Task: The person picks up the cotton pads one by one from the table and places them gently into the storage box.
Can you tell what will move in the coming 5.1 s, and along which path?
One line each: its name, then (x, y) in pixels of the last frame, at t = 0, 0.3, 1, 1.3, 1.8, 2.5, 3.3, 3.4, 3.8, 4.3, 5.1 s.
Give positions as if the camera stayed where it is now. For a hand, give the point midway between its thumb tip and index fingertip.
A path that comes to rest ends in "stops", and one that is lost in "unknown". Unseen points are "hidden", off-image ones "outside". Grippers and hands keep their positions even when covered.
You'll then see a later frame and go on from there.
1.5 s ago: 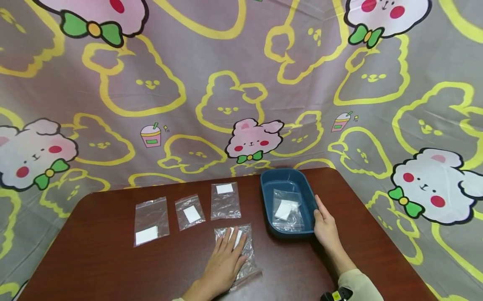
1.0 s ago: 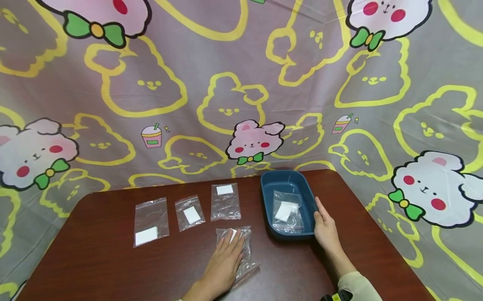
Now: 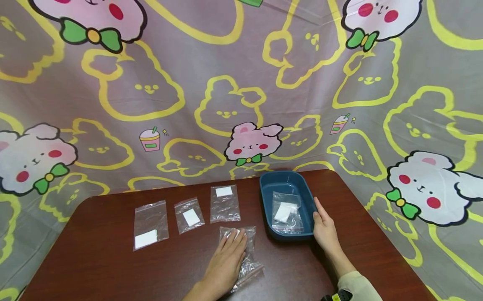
large clear zip bag with cotton pad: (240, 255) (239, 249) (229, 226) (225, 221) (220, 216) (223, 213) (240, 208) (243, 207) (254, 205) (267, 203) (288, 204)
left hand: (246, 246) (245, 240) (234, 217) (229, 210) (222, 205) (226, 201) (244, 197) (247, 196) (259, 194) (273, 195) (293, 192)

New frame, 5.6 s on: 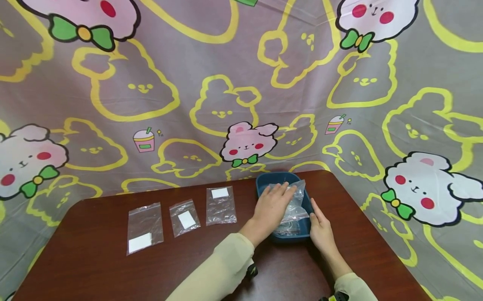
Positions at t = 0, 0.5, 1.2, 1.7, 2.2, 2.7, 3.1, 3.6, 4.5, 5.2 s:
large clear zip bag with cotton pad: (289, 207) (289, 216) (285, 215) stops
left hand: (292, 194) (296, 195) (280, 192) (253, 185) (221, 183) (182, 190) (165, 201) (161, 215) (157, 218) (150, 218)

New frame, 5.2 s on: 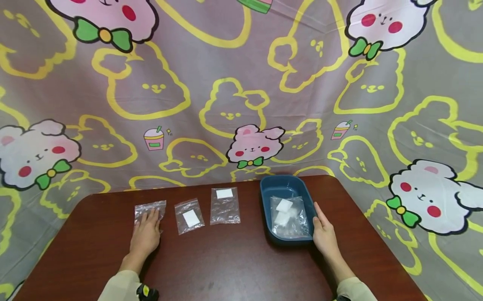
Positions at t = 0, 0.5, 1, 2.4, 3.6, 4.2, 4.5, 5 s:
medium clear zip bag with cotton pad: (149, 221) (149, 221) (148, 218) hidden (164, 201) (175, 201) (183, 198) (199, 194)

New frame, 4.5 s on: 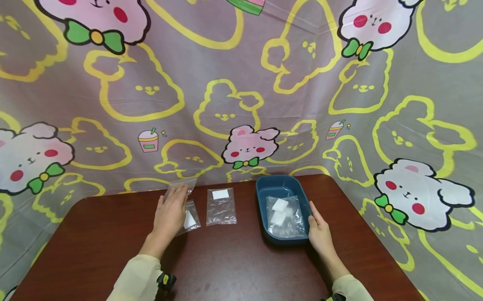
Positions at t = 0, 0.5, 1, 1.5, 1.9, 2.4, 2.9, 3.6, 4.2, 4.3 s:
medium clear zip bag with cotton pad: (178, 200) (194, 196) (209, 194) (225, 193) (242, 194) (267, 199) (289, 209) (287, 214) stops
left hand: (185, 192) (201, 187) (217, 183) (233, 184) (250, 185) (275, 188) (295, 196) (302, 193) (293, 193) (287, 192)

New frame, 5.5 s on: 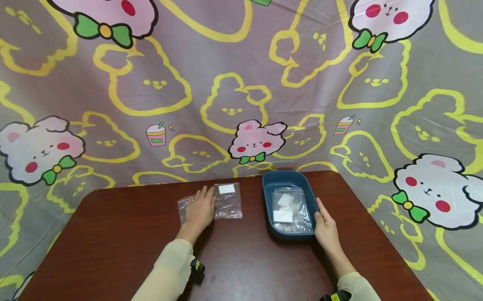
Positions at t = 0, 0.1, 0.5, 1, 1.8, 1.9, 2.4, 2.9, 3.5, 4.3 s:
small clear zip bag with cotton pad: (185, 209) (185, 209) (185, 209) (185, 209) (193, 209) (193, 209) (191, 210) (190, 210) (188, 203) (180, 184)
left hand: (214, 192) (208, 194) (198, 198) (201, 202) (200, 204) (199, 204) (197, 205) (195, 204) (191, 196) (189, 174)

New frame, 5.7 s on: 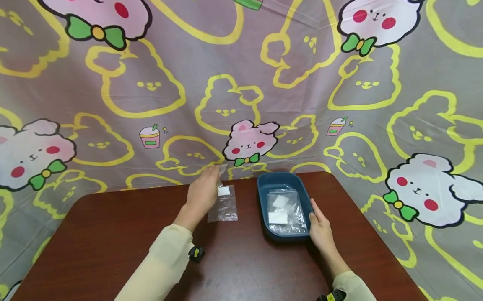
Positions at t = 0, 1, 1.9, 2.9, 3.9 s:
small clear zip bag with cotton pad: (214, 178) (265, 177) (287, 181) (294, 185) (283, 196)
left hand: (219, 171) (271, 172) (293, 174) (299, 178) (274, 176)

